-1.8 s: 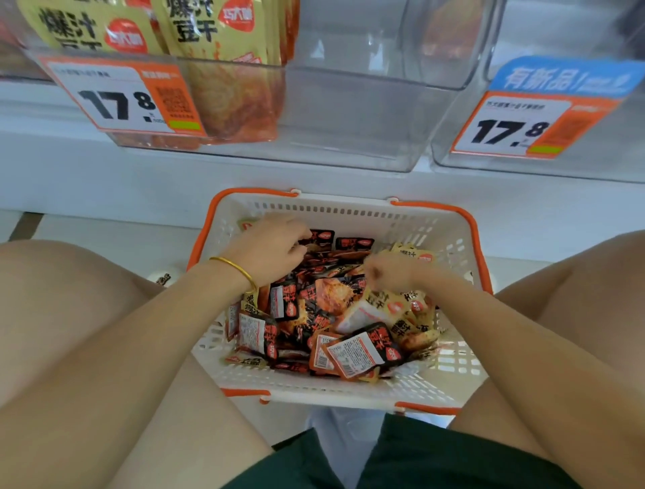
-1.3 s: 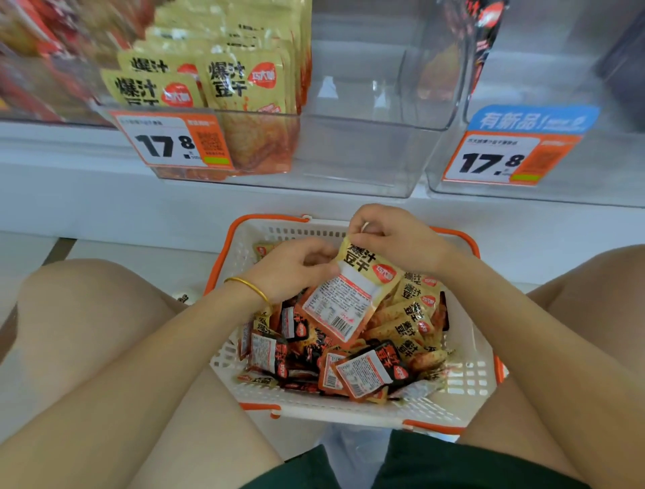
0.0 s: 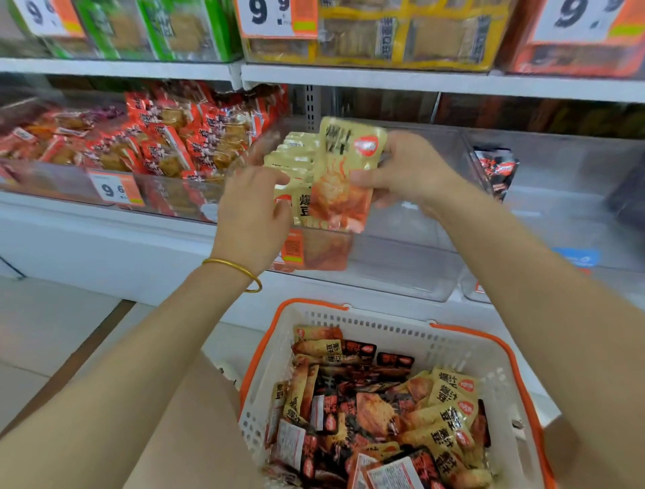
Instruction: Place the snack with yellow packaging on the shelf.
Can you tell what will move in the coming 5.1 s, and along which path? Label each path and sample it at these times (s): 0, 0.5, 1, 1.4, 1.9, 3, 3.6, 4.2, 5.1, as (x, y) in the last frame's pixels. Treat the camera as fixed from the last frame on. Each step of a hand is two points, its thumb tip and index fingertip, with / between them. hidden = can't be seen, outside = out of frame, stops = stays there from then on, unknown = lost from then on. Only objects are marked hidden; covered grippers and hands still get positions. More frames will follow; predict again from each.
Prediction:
yellow dried tofu snack packet: (346, 175) (322, 234) (318, 231) (318, 231) (318, 231) (318, 231) hidden hidden hidden
yellow dried tofu snack packet: (319, 349) (319, 349) (319, 349) (318, 340) (316, 343) (361, 177) (326, 237) (321, 237) (321, 235)
left hand: (278, 196)/(284, 176) (298, 210)/(303, 197) (317, 320)/(323, 318) (308, 322)/(312, 315) (308, 333)/(308, 322) (313, 193)/(306, 179) (283, 213)/(290, 191) (281, 220)/(292, 197) (294, 331)/(300, 322)
right hand: (348, 181)/(351, 166) (319, 232)/(332, 229) (350, 328)/(361, 338) (340, 356)/(319, 339) (343, 354)/(337, 350) (367, 170)/(369, 159) (331, 219)/(340, 212) (337, 217)/(358, 204) (350, 371)/(341, 361)

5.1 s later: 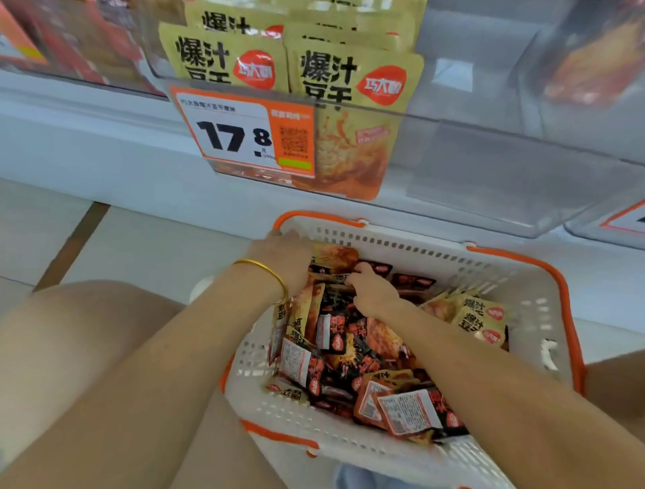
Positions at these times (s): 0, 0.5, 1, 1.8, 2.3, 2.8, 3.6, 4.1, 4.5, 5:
yellow dried tofu snack packet: (333, 279) (342, 276) (371, 317) (479, 185) (479, 1) (445, 9) outside outside stops
yellow dried tofu snack packet: hidden hidden hidden hidden hidden hidden hidden hidden (303, 325) (326, 316)
left hand: (296, 260)/(305, 246) (311, 264)/(318, 256) (395, 292)/(383, 312) (521, 111)/(445, 157) outside outside outside (363, 272)/(368, 264) (315, 270)/(320, 263) (318, 272)/(332, 267)
right hand: (361, 295)/(350, 282) (367, 285)/(354, 273) (417, 305)/(414, 299) (596, 214)/(529, 159) outside (463, 10)/(484, 7) outside (416, 287)/(409, 292) (317, 324)/(301, 308) (338, 316)/(331, 312)

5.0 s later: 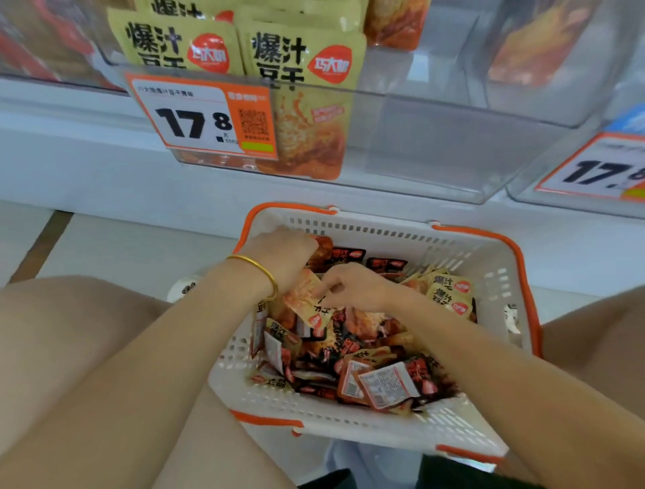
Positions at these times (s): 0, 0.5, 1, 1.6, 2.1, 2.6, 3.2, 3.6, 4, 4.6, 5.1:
yellow dried tofu snack packet: (307, 300) (411, 298) outside outside outside outside outside stops
yellow dried tofu snack packet: hidden hidden hidden hidden hidden hidden hidden (429, 316) (406, 311) (448, 234) outside
left hand: (295, 258)/(309, 252) (409, 279)/(404, 270) outside outside outside outside (351, 276)/(355, 266) (359, 270)/(370, 267) (391, 302)/(392, 271) (445, 234)/(431, 220) outside
right hand: (319, 300)/(313, 297) (469, 270)/(441, 243) outside outside (386, 15)/outside (389, 2)/outside (405, 280)/(393, 278) (452, 319)/(443, 319) (418, 290)/(419, 295) (458, 255)/(434, 217) outside

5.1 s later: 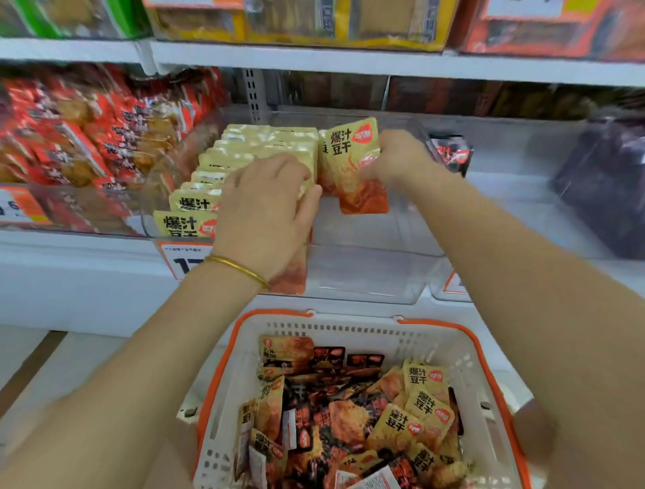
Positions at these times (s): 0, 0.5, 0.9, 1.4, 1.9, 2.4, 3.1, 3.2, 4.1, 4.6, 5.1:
yellow dried tofu snack packet: (358, 165) (343, 169) (340, 166) (336, 163) (336, 163) (336, 163) (336, 163) (336, 163) hidden hidden hidden
yellow dried tofu snack packet: (428, 415) (428, 415) (428, 415) (428, 415) (421, 413) (374, 394) (378, 150) (366, 146) (343, 171) (335, 169) (335, 169)
left hand: (316, 185)/(305, 186) (315, 197)/(305, 197) (313, 200)/(303, 196) (369, 353)/(380, 342) (360, 388)/(367, 381) (378, 378)/(381, 359) (310, 201)/(298, 181) (321, 200)/(303, 185) (316, 213)/(306, 192) (334, 236)/(328, 211) (377, 362)/(384, 344)
right hand: (358, 170)/(366, 156) (341, 177)/(344, 179) unknown

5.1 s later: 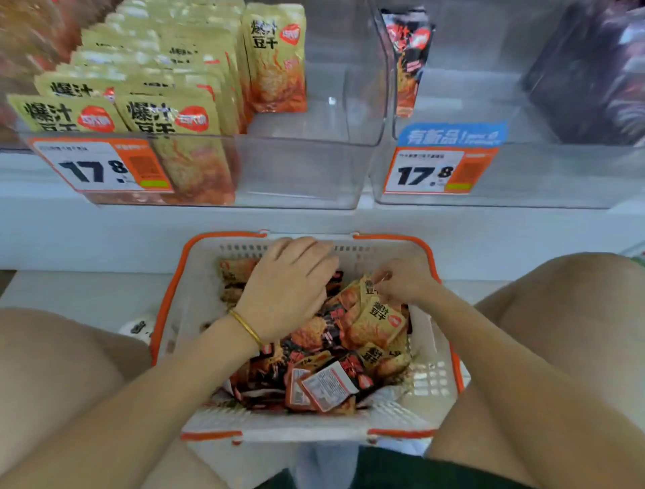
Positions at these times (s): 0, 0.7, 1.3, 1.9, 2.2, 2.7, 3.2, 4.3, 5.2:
yellow dried tofu snack packet: (376, 323) (356, 312) (309, 254) (289, 35) (291, 78) (287, 72) (272, 61) (272, 61) hidden
yellow dried tofu snack packet: hidden hidden (377, 308) (377, 308) (377, 308) (377, 308) (377, 308) (335, 290) (288, 87)
left hand: (318, 275)/(328, 259) (319, 292)/(325, 269) (314, 222)/(300, 200) (215, 85)/(211, 66) (231, 103)/(226, 83) (229, 94)/(227, 72) (292, 209)/(302, 208) (317, 257)/(314, 237) (217, 107)/(214, 78)
right hand: (382, 287)/(375, 284) (371, 292)/(372, 298) (323, 251)/(307, 238) (284, 23)/(295, 11) (296, 73)/(309, 64) (275, 84)/(313, 76) (321, 196)/(324, 188) (331, 282)/(325, 279) (298, 84)/(302, 82)

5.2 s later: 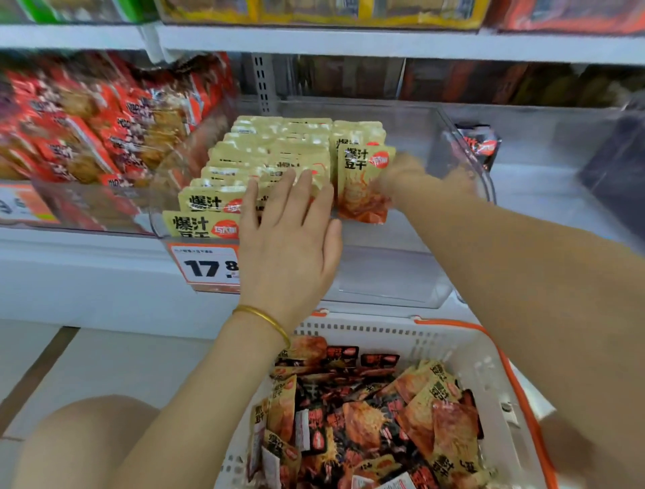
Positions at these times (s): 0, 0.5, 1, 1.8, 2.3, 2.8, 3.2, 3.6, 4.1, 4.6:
yellow dried tofu snack packet: (364, 182) (359, 173) (386, 208) (386, 208) (386, 208) (386, 208) hidden hidden hidden hidden
yellow dried tofu snack packet: (423, 408) (423, 408) (423, 408) (411, 402) (407, 367) (434, 154) (365, 182) (356, 176) stops
left hand: (328, 217)/(321, 188) (344, 224)/(340, 188) (388, 373)/(401, 359) (383, 397)/(392, 374) (401, 365)/(409, 353) (350, 209)/(345, 200) (348, 226)/(337, 209) (346, 225)/(337, 207) (390, 296)/(393, 277) (390, 385)/(390, 378)
right hand: (372, 179)/(374, 177) (348, 169)/(387, 160) (433, 381)/(428, 379) (416, 390)/(424, 389) (434, 369)/(400, 361) (416, 184)/(411, 172) (365, 186)/(372, 186) (350, 191)/(357, 198) (414, 237)/(422, 230) (452, 427)/(442, 403)

